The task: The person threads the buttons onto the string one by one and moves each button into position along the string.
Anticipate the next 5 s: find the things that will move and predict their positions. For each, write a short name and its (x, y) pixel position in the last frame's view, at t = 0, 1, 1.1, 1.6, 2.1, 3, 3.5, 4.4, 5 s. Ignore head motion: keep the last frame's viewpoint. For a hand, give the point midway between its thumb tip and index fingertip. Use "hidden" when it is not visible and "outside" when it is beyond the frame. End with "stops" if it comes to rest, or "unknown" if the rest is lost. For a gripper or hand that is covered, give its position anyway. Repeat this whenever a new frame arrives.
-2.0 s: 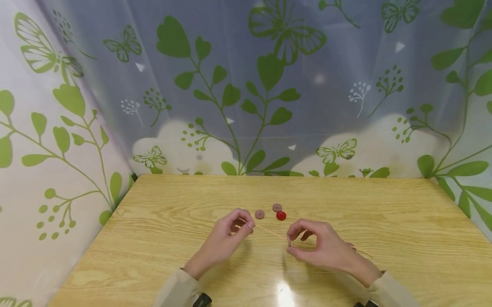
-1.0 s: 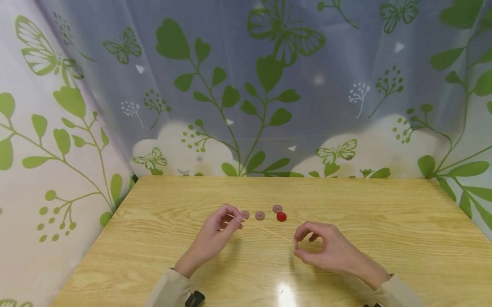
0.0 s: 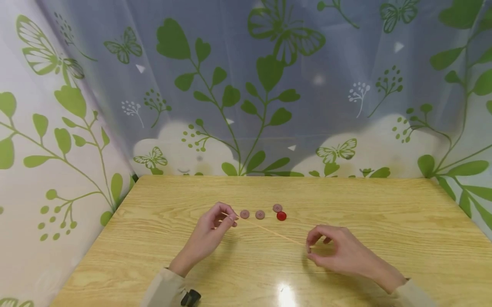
mauve round button: (309, 249) (320, 250) (321, 250) (326, 251) (331, 252) (332, 250) (331, 251) hidden hidden
left hand: (236, 213) (232, 211) (232, 211) (232, 211) (231, 210) (230, 212) (240, 219) (250, 221) (252, 221)
right hand: (306, 246) (315, 248) (316, 248) (321, 250) (327, 249) (328, 247) (324, 246) (281, 231) (270, 230)

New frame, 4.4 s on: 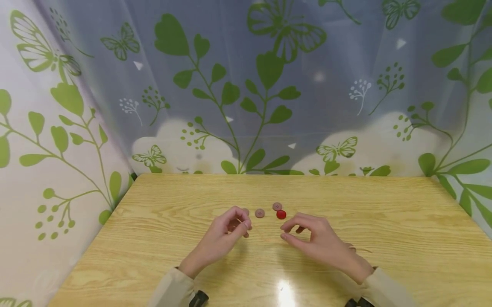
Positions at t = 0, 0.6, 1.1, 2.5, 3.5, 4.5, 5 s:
thin yellow string: (288, 240) (287, 240) (285, 239) (285, 230) (289, 228) (297, 228) (299, 229)
left hand: (249, 220) (252, 220) (252, 221) (256, 222) (257, 221) (246, 206) (247, 211)
right hand: (281, 230) (270, 229) (261, 228) (268, 223) (270, 225) (275, 224) (277, 224)

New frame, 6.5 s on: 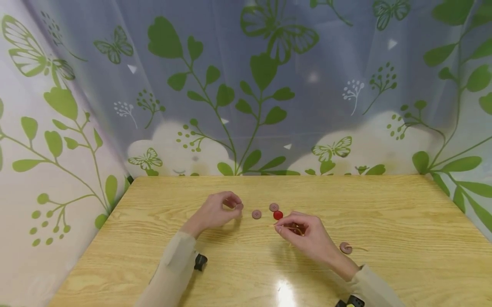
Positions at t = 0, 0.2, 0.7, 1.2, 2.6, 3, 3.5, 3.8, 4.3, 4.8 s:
mauve round button: (241, 209) (243, 207) (246, 209) (254, 218) (267, 226) (269, 228) (269, 229) stops
left hand: (242, 204) (244, 202) (248, 207) (256, 215) (266, 224) (266, 227) stops

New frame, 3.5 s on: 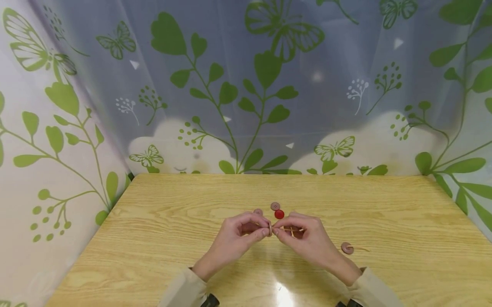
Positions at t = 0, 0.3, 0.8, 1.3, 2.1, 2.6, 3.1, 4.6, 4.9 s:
thin yellow string: (294, 229) (294, 230) (294, 232) (293, 233) (292, 235) (290, 238) (287, 238) (282, 234) (282, 234)
mauve round button: (271, 229) (270, 229) (270, 229) (271, 232) (272, 233) (275, 233) (278, 234) (293, 238) (295, 240)
left hand: (269, 226) (268, 227) (267, 226) (267, 228) (267, 229) (260, 227) (253, 223) (241, 216) (239, 215)
right hand: (273, 227) (273, 227) (271, 226) (270, 229) (271, 231) (271, 229) (274, 230) (287, 235) (290, 236)

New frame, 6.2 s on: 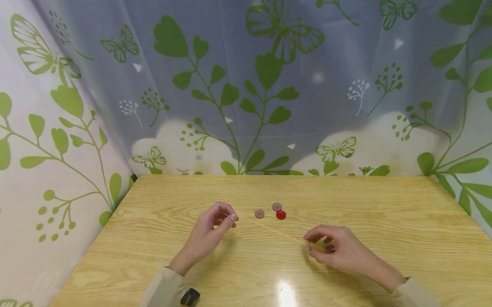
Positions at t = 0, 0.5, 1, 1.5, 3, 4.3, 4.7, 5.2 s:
left hand: (236, 213) (235, 213) (234, 211) (235, 213) (254, 224) (255, 225) (256, 227) (261, 228)
right hand: (304, 241) (307, 245) (308, 246) (306, 247) (276, 233) (262, 233) (270, 226) (273, 227)

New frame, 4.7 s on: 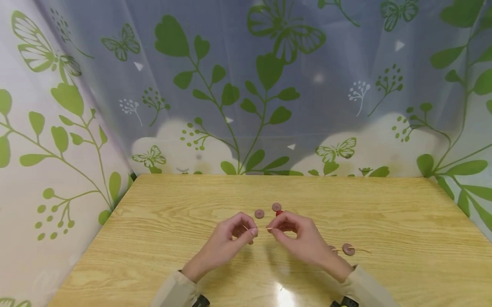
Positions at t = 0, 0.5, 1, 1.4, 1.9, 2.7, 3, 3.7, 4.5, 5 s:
thin yellow string: (284, 230) (288, 231) (291, 233) (295, 232) (300, 232) (307, 231) stops
left hand: (256, 227) (261, 228) (264, 230) (264, 226) (260, 214) (260, 207) (261, 209) (261, 212) (258, 213) (257, 209)
right hand: (270, 226) (273, 227) (273, 230) (275, 229) (280, 227) (286, 226) stops

